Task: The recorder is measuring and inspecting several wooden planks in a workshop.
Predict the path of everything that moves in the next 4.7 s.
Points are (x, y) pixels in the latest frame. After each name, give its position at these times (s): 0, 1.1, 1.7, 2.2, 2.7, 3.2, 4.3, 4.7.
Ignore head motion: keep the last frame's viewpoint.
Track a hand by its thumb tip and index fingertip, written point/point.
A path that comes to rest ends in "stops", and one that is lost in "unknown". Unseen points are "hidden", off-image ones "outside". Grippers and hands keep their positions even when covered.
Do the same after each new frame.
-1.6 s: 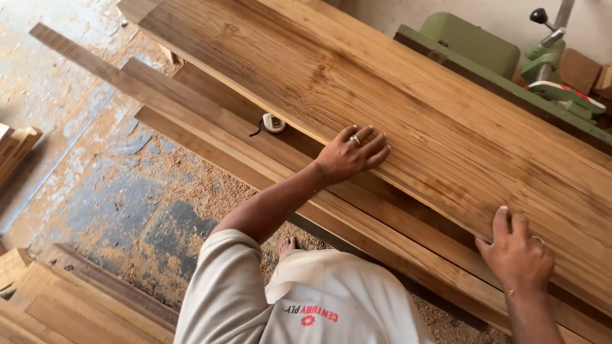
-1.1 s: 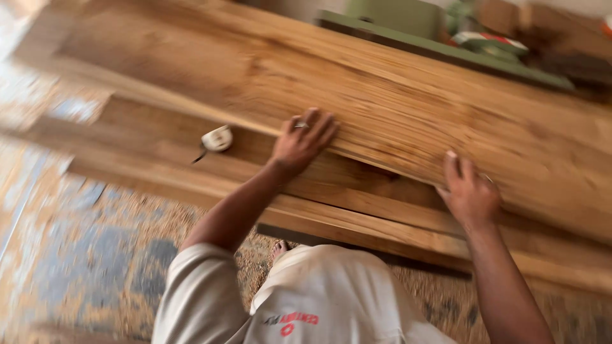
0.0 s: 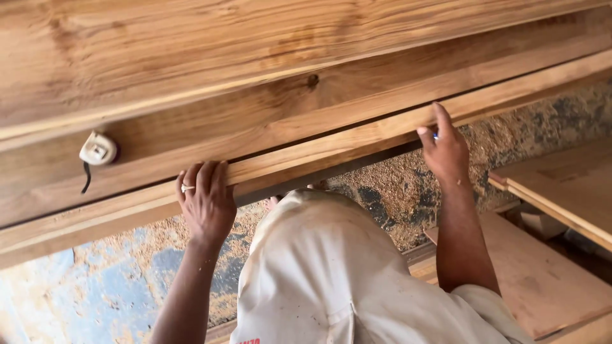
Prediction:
long narrow wooden strip: (330, 149) (324, 175) (346, 187) (346, 180) (311, 156) (227, 203) (255, 165) (206, 141)
left hand: (232, 185)/(223, 163) (209, 209)/(201, 198) (222, 236)/(204, 222) (258, 245)/(245, 223) (264, 215)/(251, 204) (299, 198)/(268, 176) (103, 167)/(99, 154) (134, 119)/(126, 103)
right hand: (420, 129)/(437, 105) (444, 150)/(425, 152) (438, 163)/(431, 151) (402, 145)/(391, 135) (384, 69)/(341, 66) (294, 102)/(283, 94) (331, 165)/(351, 139) (380, 102)/(404, 82)

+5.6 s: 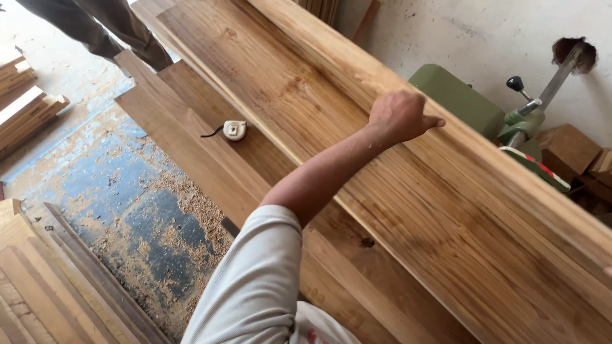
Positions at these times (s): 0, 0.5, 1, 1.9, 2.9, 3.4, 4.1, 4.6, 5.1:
long narrow wooden strip: (449, 127) (450, 163) (463, 159) (498, 213) (444, 175) (438, 175) (440, 147) (402, 126) (402, 126)
white tape measure: (234, 130) (234, 130) (234, 130) (234, 130) (234, 130) (234, 130) (231, 143) (254, 223) (96, 180)
left hand: (441, 133)/(422, 118) (430, 161)/(433, 135) (440, 155)/(435, 136) (464, 189)/(442, 161) (458, 180)/(427, 158) (455, 180)/(419, 167) (255, 143)/(248, 125) (284, 232)/(278, 189) (166, 193)/(169, 195)

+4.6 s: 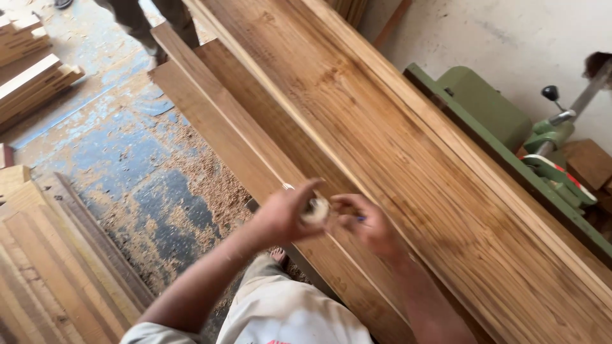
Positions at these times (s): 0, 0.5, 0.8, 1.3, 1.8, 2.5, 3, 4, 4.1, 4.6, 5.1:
long narrow wooden strip: (449, 145) (449, 145) (449, 145) (454, 112) (434, 98) (421, 89) (389, 64) (454, 81) stops
white tape measure: (315, 210) (155, 139) (147, 108) (174, 15) (170, 27) (163, 36) (142, 138) outside outside outside outside
left hand: (322, 223)/(319, 180) (204, 168)/(205, 170) (171, 129)/(173, 134) (180, 48)/(184, 55) (184, 55)/(188, 56) (183, 58)/(184, 67) (186, 146)/(191, 152) outside outside outside outside
right hand: (346, 216)/(341, 201) (379, 114)/(381, 117) (379, 66)/(381, 57) (363, 67)/(368, 59) (360, 72)/(363, 62) (360, 69)/(363, 58) (361, 47)/(358, 44) (534, 195)/(537, 182) (550, 209)/(554, 194) (524, 299)/(514, 287) outside

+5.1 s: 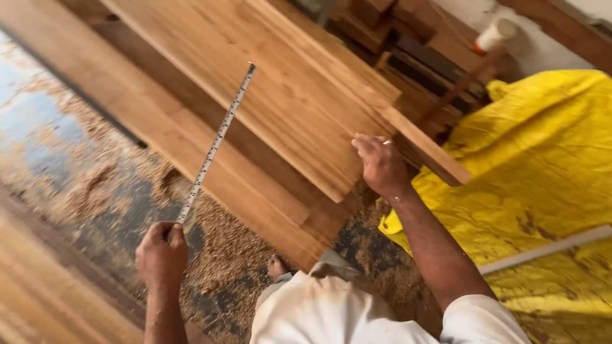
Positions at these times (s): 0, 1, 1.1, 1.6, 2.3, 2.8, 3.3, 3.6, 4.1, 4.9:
long narrow wooden strip: (277, 21) (309, 77) (308, 80) (315, 79) (262, 44) (244, 15) outside outside outside outside
white tape measure: (172, 232) (271, 231) (273, 237) (278, 241) (232, 221) (113, 228) (16, 230) (6, 179) (4, 120) (33, 29)
left hand: (177, 226)/(176, 226) (278, 225)/(276, 227) (277, 229)/(274, 231) (279, 234)/(277, 241) (237, 211)/(235, 216) (118, 219)/(116, 222) (18, 220)/(19, 220) (10, 169)/(13, 172) (11, 111)/(13, 116) (34, 22)/(36, 31)
right hand: (366, 146)/(360, 136) (380, 156)/(395, 128) (379, 156)/(393, 126) (381, 154)/(395, 121) (375, 157)/(388, 124) (349, 117)/(364, 88) (235, 33)/(246, 35) outside outside outside

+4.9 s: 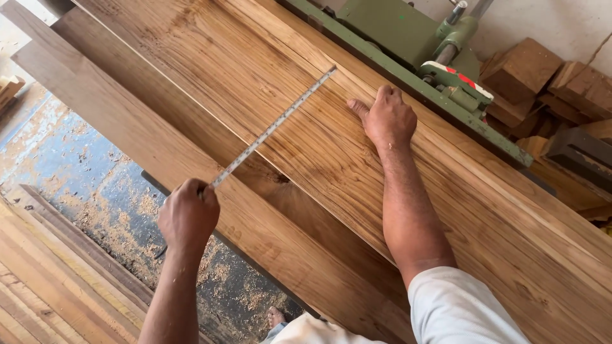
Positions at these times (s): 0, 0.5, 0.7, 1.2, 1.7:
long narrow wooden strip: (359, 81) (352, 84) (350, 80) (347, 76) (336, 68)
white tape measure: (203, 193) (213, 189) (214, 193) (214, 193) (200, 253)
left hand: (205, 188)/(204, 191) (213, 184)/(212, 186) (216, 185)/(215, 191) (218, 186)/(214, 192) (210, 246)/(209, 246)
right hand: (350, 104)/(391, 90) (347, 101)/(387, 86) (345, 100)/(386, 80) (342, 97)/(384, 80) (343, 87)/(384, 71)

